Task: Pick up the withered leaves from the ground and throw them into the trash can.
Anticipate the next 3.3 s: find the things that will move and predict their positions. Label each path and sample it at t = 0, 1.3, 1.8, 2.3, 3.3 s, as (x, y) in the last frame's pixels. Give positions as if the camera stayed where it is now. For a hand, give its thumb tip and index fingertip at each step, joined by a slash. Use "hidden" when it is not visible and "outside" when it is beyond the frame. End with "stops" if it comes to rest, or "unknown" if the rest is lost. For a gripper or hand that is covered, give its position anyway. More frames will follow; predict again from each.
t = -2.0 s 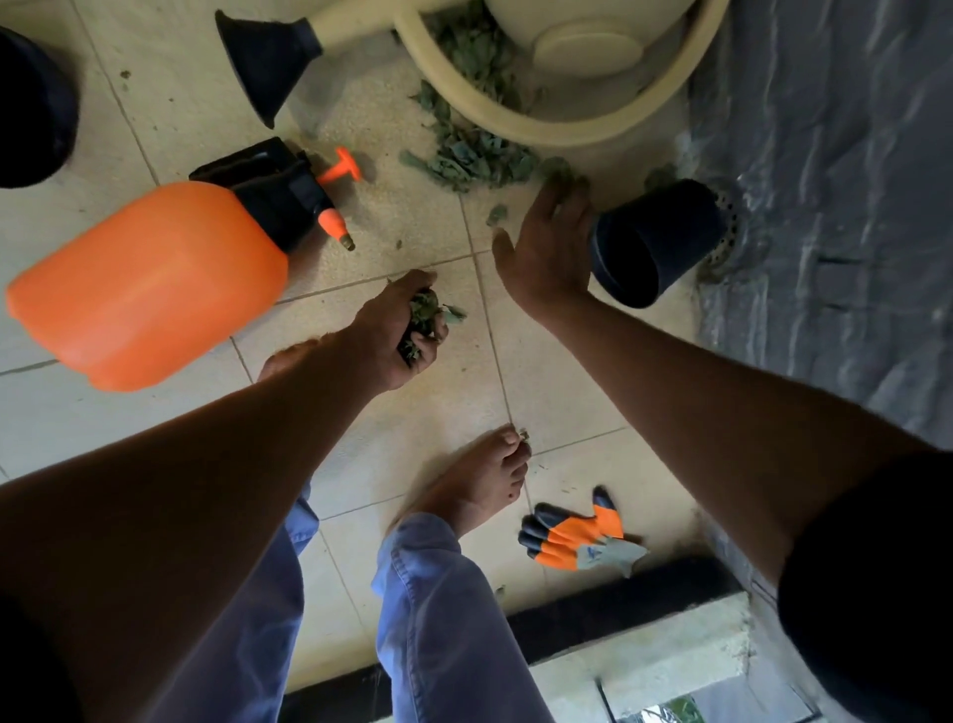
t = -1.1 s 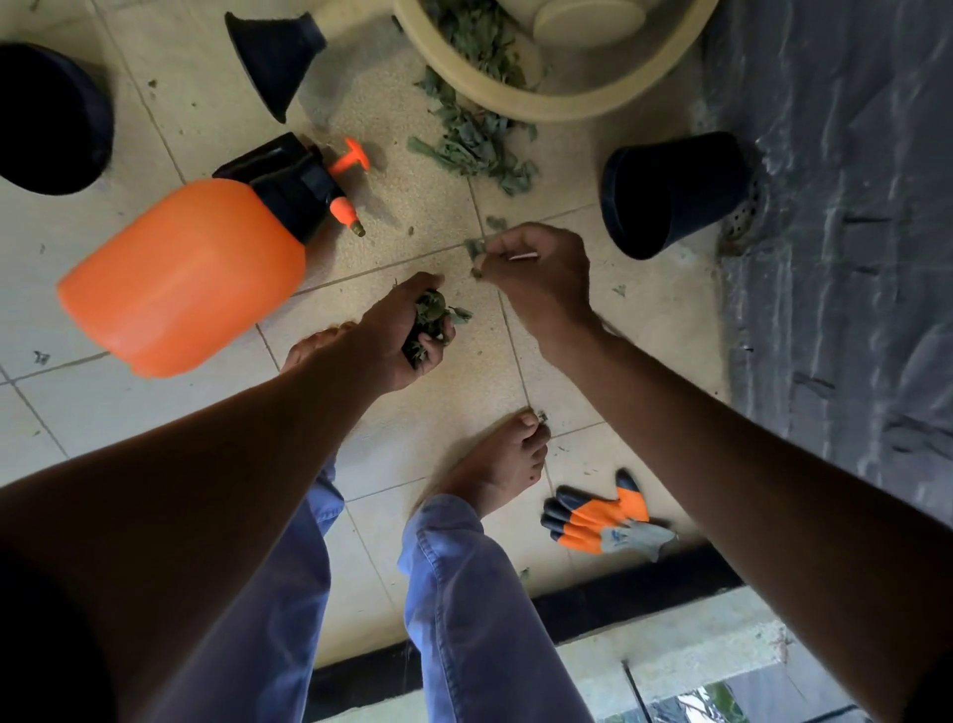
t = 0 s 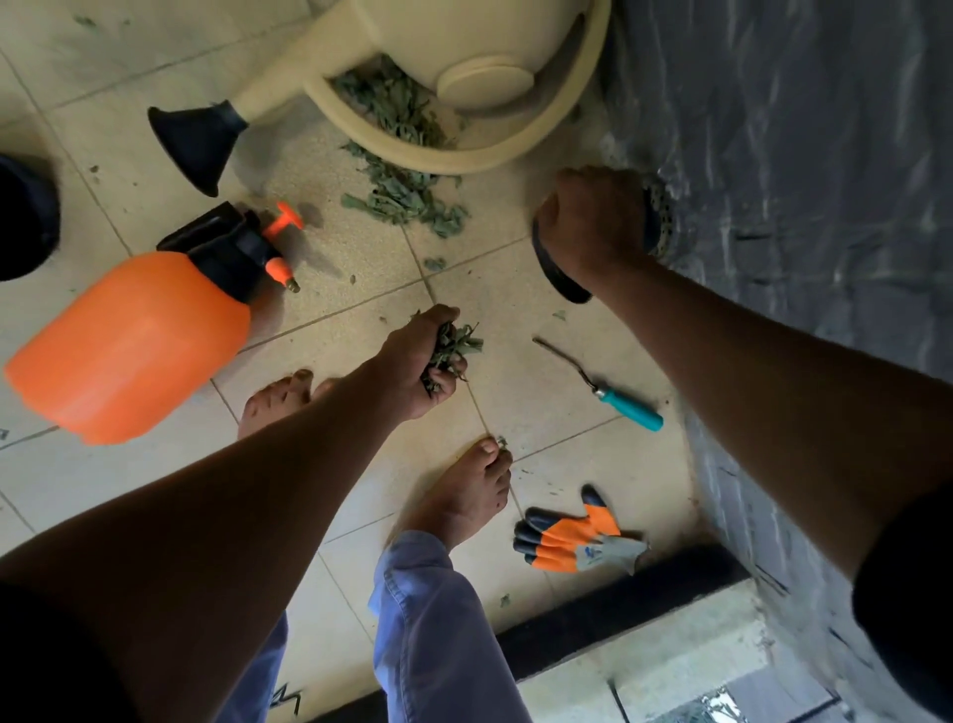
bunch of withered green leaves: (450, 350) (433, 313) (426, 302) (447, 280) (397, 331)
small black plastic pot: (593, 246) (564, 228) stops
left hand: (461, 318)/(448, 336) (447, 274)/(458, 282) (446, 258)/(448, 269) (466, 253)/(455, 256) (424, 279)/(427, 304)
right hand: (557, 195)/(564, 209) (450, 282)/(445, 272) (452, 274)/(436, 267) (570, 167)/(578, 115) (413, 312)/(401, 306)

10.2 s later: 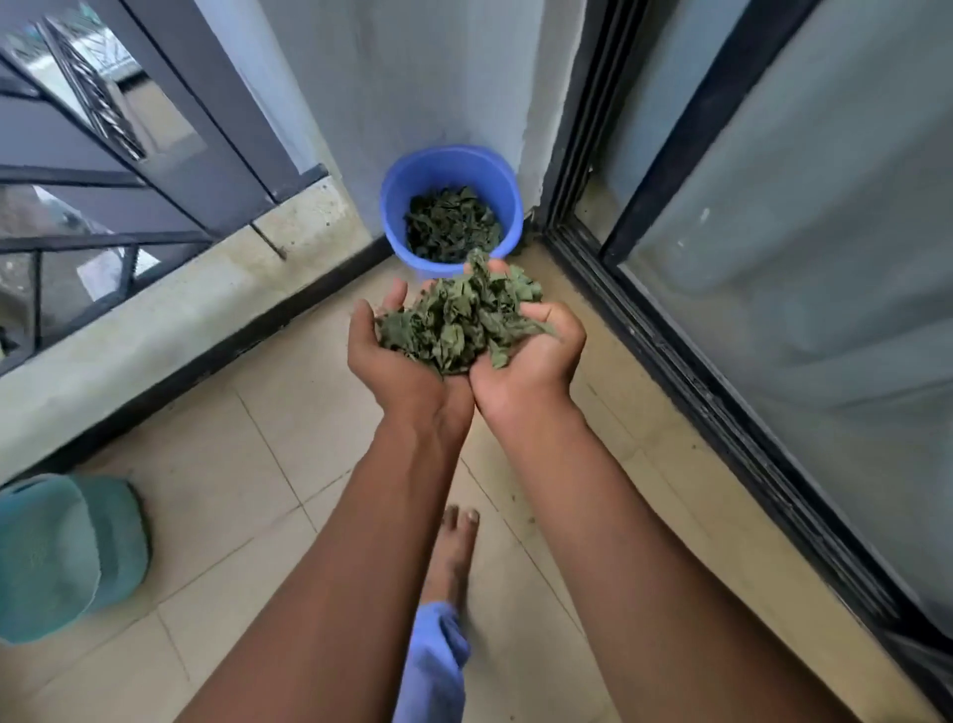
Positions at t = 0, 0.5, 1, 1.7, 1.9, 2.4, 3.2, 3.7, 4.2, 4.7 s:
bunch of withered green leaves: hidden (431, 174) (458, 166) hidden hidden hidden hidden hidden hidden hidden

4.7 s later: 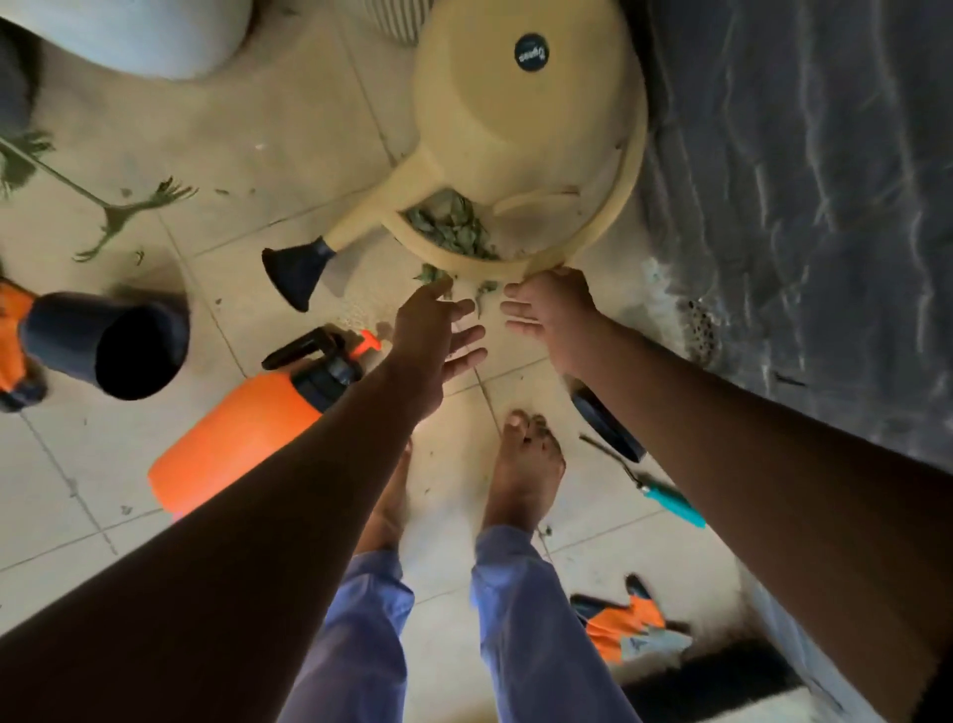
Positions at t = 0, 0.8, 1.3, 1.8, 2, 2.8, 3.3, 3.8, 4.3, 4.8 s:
small bunch of withered green leaves: (451, 227) (447, 224) (394, 256) (412, 292) (418, 306) (443, 358) (384, 433) (366, 461) (373, 490) (386, 463)
left hand: (450, 298)/(460, 280) (402, 352)/(425, 338) (384, 359)/(405, 346) (368, 369)/(388, 355) (374, 399)/(395, 383) (405, 440)/(424, 425) (387, 393)/(421, 404) (384, 417)/(392, 429) (390, 445)/(410, 453) (400, 395)/(404, 415)
right hand: (517, 295)/(518, 289) (438, 298)/(454, 231) (388, 269)/(403, 232) (493, 445)/(494, 432) (417, 340)/(420, 289) (498, 353)/(488, 348) (414, 445)/(400, 436) (463, 385)/(453, 369) (453, 389)/(446, 376) (400, 459)/(389, 441)

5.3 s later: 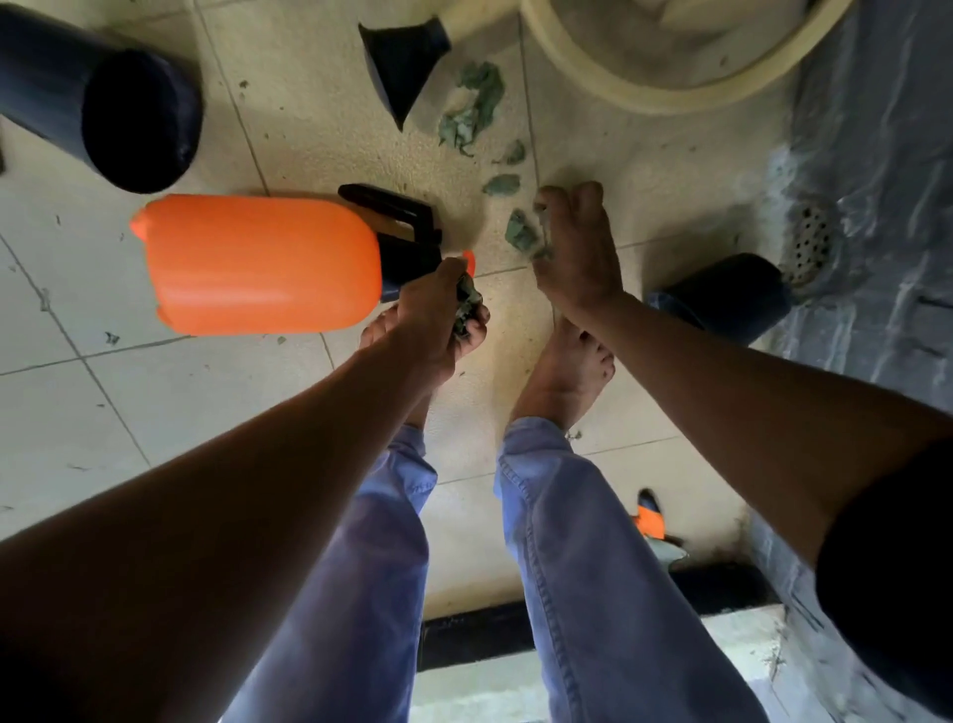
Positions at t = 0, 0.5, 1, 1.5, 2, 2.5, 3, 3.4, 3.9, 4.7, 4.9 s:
small bunch of withered green leaves: (466, 306) (470, 303) (466, 303) (465, 300) (461, 307) (475, 312) (529, 286) (527, 287) (500, 321) (600, 284) (593, 275)
left hand: (467, 269)/(466, 287) (474, 268)/(477, 284) (462, 255)/(486, 266) (465, 250)/(461, 271) (469, 263)/(460, 283) (485, 267)/(476, 291) (533, 225)/(562, 254) (533, 238)/(548, 257) (507, 285)/(517, 304) (614, 250)/(629, 271) (605, 235)/(624, 265)
right hand: (546, 264)/(544, 202) (525, 249)/(507, 249) (494, 300)/(477, 299) (516, 220)/(482, 121) (516, 202)/(484, 181) (546, 245)/(532, 232) (556, 273)/(542, 257) (550, 281)/(540, 266) (543, 264)/(529, 241) (663, 237)/(647, 224) (721, 100)/(735, 115)

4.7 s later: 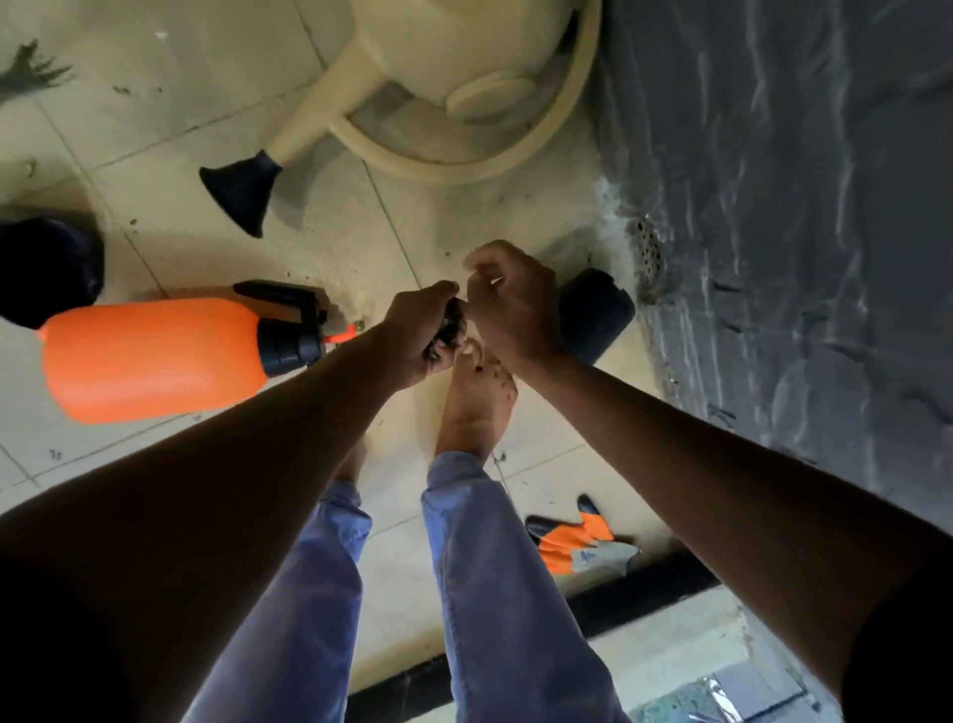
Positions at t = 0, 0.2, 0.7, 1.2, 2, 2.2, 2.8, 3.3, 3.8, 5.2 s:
small bunch of withered green leaves: (447, 326) (443, 320) (431, 315) (426, 271) (428, 289) (427, 297) (425, 313) (408, 319) (411, 382) (403, 508)
beige watering can: (465, 48) (465, 48) (357, 20) (206, 45) stops
left hand: (455, 296)/(463, 313) (449, 284)/(463, 307) (440, 280)/(450, 303) (436, 238)/(445, 259) (437, 256)/(445, 277) (435, 265)/(444, 284) (436, 281)/(444, 301) (411, 289)/(426, 301) (438, 348)/(441, 358) (434, 494)/(424, 511)
right hand: (483, 280)/(468, 272) (503, 166)/(533, 168) (427, 183)/(460, 146) (462, 159)/(457, 125) (516, 73)/(473, 11) (540, 127)/(517, 88) (466, 183)/(452, 148) (442, 241)/(433, 236) (435, 377)/(431, 379) (479, 519)/(482, 507)

